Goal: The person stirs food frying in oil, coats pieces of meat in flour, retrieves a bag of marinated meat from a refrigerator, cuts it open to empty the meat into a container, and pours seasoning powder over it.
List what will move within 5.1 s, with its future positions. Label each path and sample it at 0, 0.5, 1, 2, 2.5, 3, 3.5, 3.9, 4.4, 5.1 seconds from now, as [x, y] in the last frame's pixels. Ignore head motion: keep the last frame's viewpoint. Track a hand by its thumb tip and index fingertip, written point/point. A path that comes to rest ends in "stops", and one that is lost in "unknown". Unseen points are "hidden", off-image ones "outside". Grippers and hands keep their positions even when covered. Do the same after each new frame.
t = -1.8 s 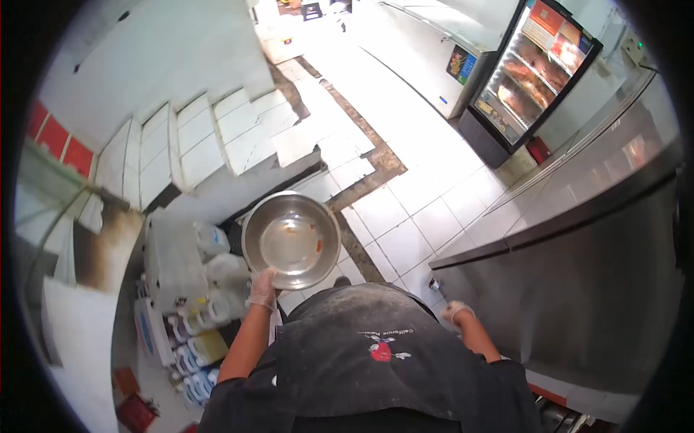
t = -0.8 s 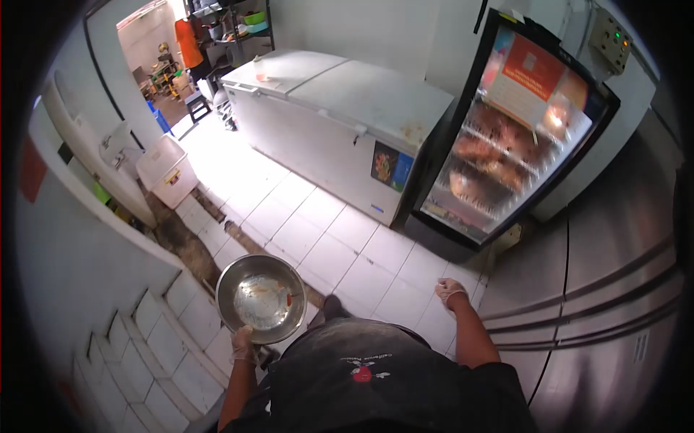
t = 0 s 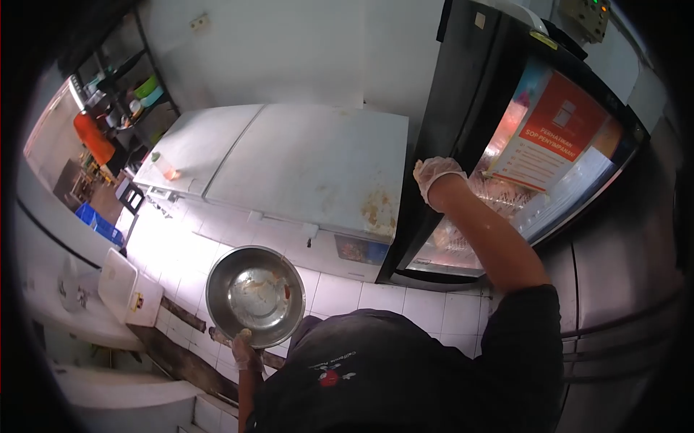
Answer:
round steel bowl: [255, 297] [277, 211] [321, 206] [342, 222] [376, 224] [394, 238] [366, 266] [332, 279] [414, 389] outside
glass refrigerator door: [526, 168] [559, 194] [573, 302] [573, 302] [573, 302] [573, 302] [570, 299] [580, 318] [511, 287] [511, 287]
plastic bag of red marinated meat: hidden hidden hidden hidden [487, 188] [483, 225] [368, 272] [335, 283] [412, 393] outside
left hand: [239, 330]/[247, 328] [247, 228]/[251, 230] [296, 214]/[302, 211] [314, 237]/[319, 242] [359, 241]/[358, 241] [368, 244]/[371, 248] [328, 275]/[332, 274] [298, 291]/[305, 286] [369, 413]/[369, 412] outside
right hand: [432, 186]/[430, 177] [428, 231]/[438, 221] [432, 279]/[449, 277] [487, 143]/[490, 136] [503, 167]/[509, 163] [505, 243]/[510, 227] [569, 354]/[580, 353] [571, 378]/[568, 364] outside outside

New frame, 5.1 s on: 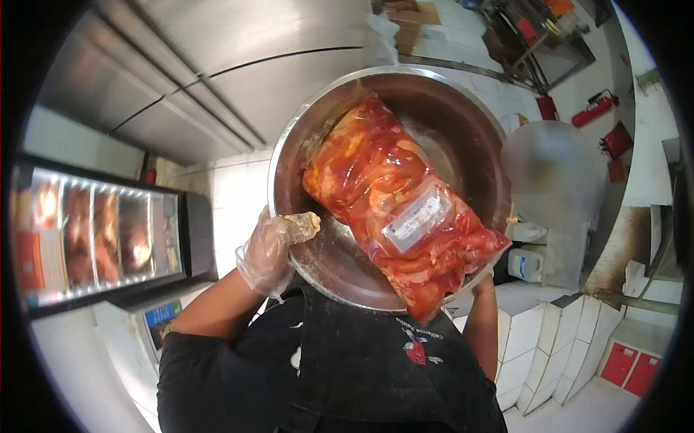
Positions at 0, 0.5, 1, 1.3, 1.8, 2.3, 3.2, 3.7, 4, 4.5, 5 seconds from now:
round steel bowl: [390, 189] [397, 155] [386, 162] [351, 142] [339, 82] [328, 34] [253, 16] stops
plastic bag of red marinated meat: [396, 206] [399, 176] [391, 178] [353, 147] [343, 85] [333, 35] [253, 16] stops
left hand: [280, 215]/[309, 210] [286, 153]/[302, 153] [279, 159]/[292, 172] [309, 149]/[315, 151] [323, 84]/[323, 85] [329, 31]/[324, 36] outside/[309, 7] [299, 10]/[301, 19] [301, 31]/[304, 38] outside [185, 0]/[184, 1]
right hand: [457, 256]/[462, 246] [417, 335]/[423, 330] [479, 309]/[483, 301] [483, 181]/[491, 175] [488, 183]/[491, 190] [481, 56]/[483, 57] outside outside outside outside [170, 4]/[163, 10]

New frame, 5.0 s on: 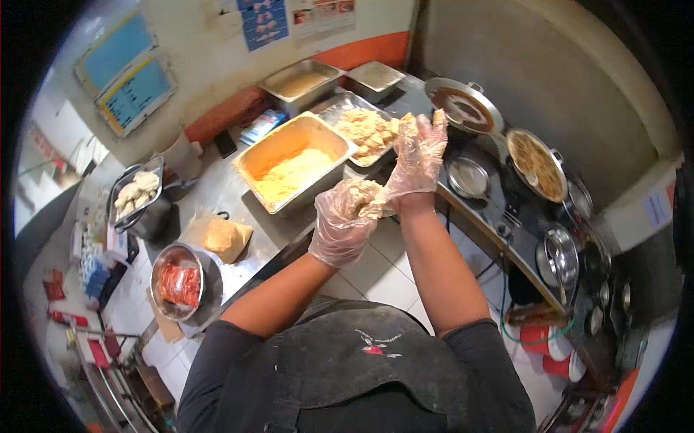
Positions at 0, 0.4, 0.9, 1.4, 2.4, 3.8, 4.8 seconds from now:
plastic bag of red marinated meat: [179, 285] [179, 285] [179, 285] [179, 285] [179, 285] [179, 285] [220, 267]
black-handled scissors: [222, 215] [222, 215] [222, 215] [222, 215] [222, 215] [222, 215] [207, 214]
left hand: [380, 207]/[380, 201] [325, 158]/[327, 148] [280, 131]/[276, 131] [296, 151]/[294, 151] [228, 148]/[212, 143] [145, 282]/[138, 292] [187, 267]/[188, 268]
right hand: [403, 132]/[437, 116] [307, 107]/[316, 100] [276, 142]/[280, 138] [289, 169]/[279, 164] [284, 150]/[279, 146] [214, 220]/[212, 218] [215, 214]/[209, 211]

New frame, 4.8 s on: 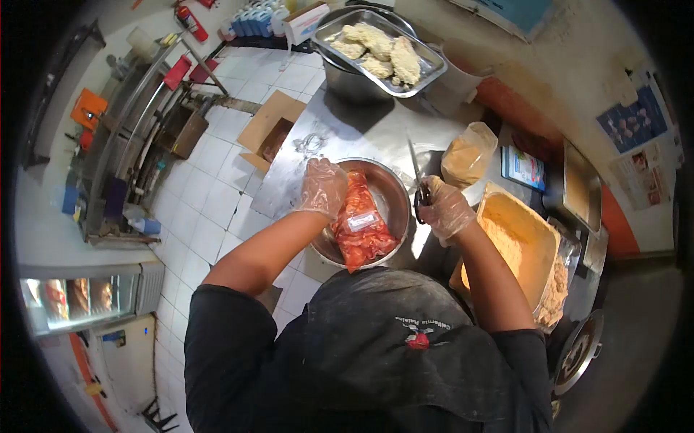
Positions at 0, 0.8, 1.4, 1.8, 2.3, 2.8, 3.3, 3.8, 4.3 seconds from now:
plastic bag of red marinated meat: [359, 222] [354, 222] [355, 223] [339, 212] [357, 212] [345, 194] [365, 216] [364, 190] [376, 229]
black-handled scissors: [419, 186] [410, 209] [439, 212] [449, 235] [467, 238] [454, 238] [430, 236] [459, 227] [416, 226]
left hand: [336, 181]/[335, 180] [343, 182]/[342, 177] [335, 170]/[328, 170] [314, 184]/[302, 178] [327, 188]/[317, 181] [332, 176]/[325, 166] [386, 204]/[369, 197] [335, 168]/[324, 101] [366, 218]/[379, 207]
right hand: [425, 207]/[424, 192] [420, 240]/[418, 221] [453, 242]/[444, 217] [460, 256]/[459, 234] [477, 272]/[478, 246] [458, 272]/[460, 240] [448, 275]/[451, 238] [466, 270]/[472, 228] [450, 254]/[430, 217]

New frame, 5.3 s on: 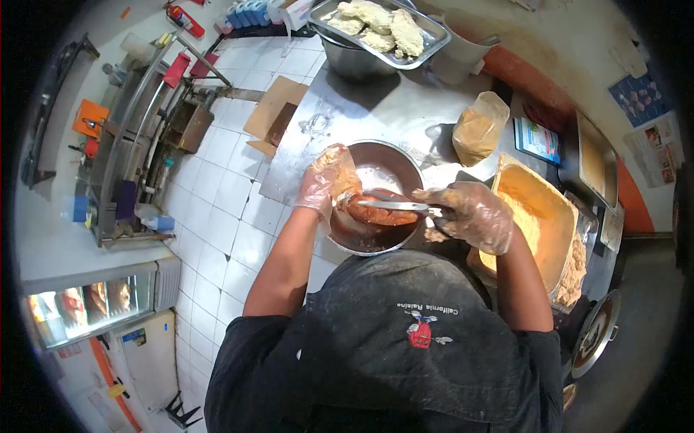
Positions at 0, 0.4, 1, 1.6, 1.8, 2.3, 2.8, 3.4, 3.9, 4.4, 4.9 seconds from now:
plastic bag of red marinated meat: [380, 208] [378, 216] [369, 190] [366, 197] [358, 196] [394, 205] [411, 216] [408, 216] [400, 214] [387, 217] [408, 221]
black-handled scissors: [414, 207] [432, 170] hidden hidden hidden hidden hidden [450, 179] stops
piece of marinated meat: hidden hidden hidden hidden hidden hidden [466, 194] [501, 218] stops
left hand: [343, 164]/[341, 148] [327, 148]/[326, 135] [373, 211]/[362, 169] [365, 210]/[350, 186] [366, 214]/[360, 186] [394, 216]/[392, 191] [398, 219]/[400, 198] [408, 232]/[401, 192] [392, 219]/[401, 188] [383, 218]/[391, 210] [394, 217]/[394, 208]
right hand: [441, 221]/[425, 196] [434, 190]/[442, 172] [389, 205]/[385, 184] [389, 197]/[377, 187] [373, 187]/[383, 185] [411, 206]/[393, 182] [470, 198]/[475, 165] [528, 222]/[530, 199] [407, 221]/[410, 215] [412, 230]/[412, 223] [443, 235]/[444, 223]

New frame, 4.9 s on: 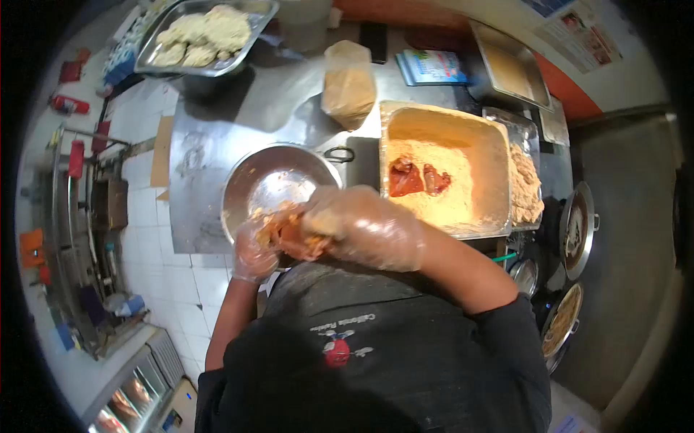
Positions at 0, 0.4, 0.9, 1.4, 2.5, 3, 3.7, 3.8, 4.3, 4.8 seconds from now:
plastic bag of red marinated meat: [293, 233] [308, 226] [309, 224] [309, 224] [289, 216] [308, 191] [304, 184] [309, 180] [298, 203] [278, 217]
piece of marinated meat: hidden [410, 186] [452, 186] [462, 180] [407, 227] stops
piece of marinated meat: hidden hidden hidden hidden hidden [388, 204] [361, 247] stops
left hand: [286, 229]/[285, 216] [286, 230]/[278, 213] [285, 228]/[280, 215] [285, 229]/[278, 213] [272, 226]/[282, 206] [288, 228]/[288, 205] [316, 227]/[266, 174] [311, 222]/[274, 180] [293, 221]/[297, 194] [269, 219]/[272, 190]
right hand: [325, 242]/[317, 231] [446, 185]/[447, 150] [466, 197]/[468, 145] [481, 186]/[482, 150] [290, 225]/[290, 219] [397, 213]/[384, 177] [310, 206]/[290, 185] [309, 201]/[291, 184] [287, 196]/[287, 191] [277, 194]/[262, 205]

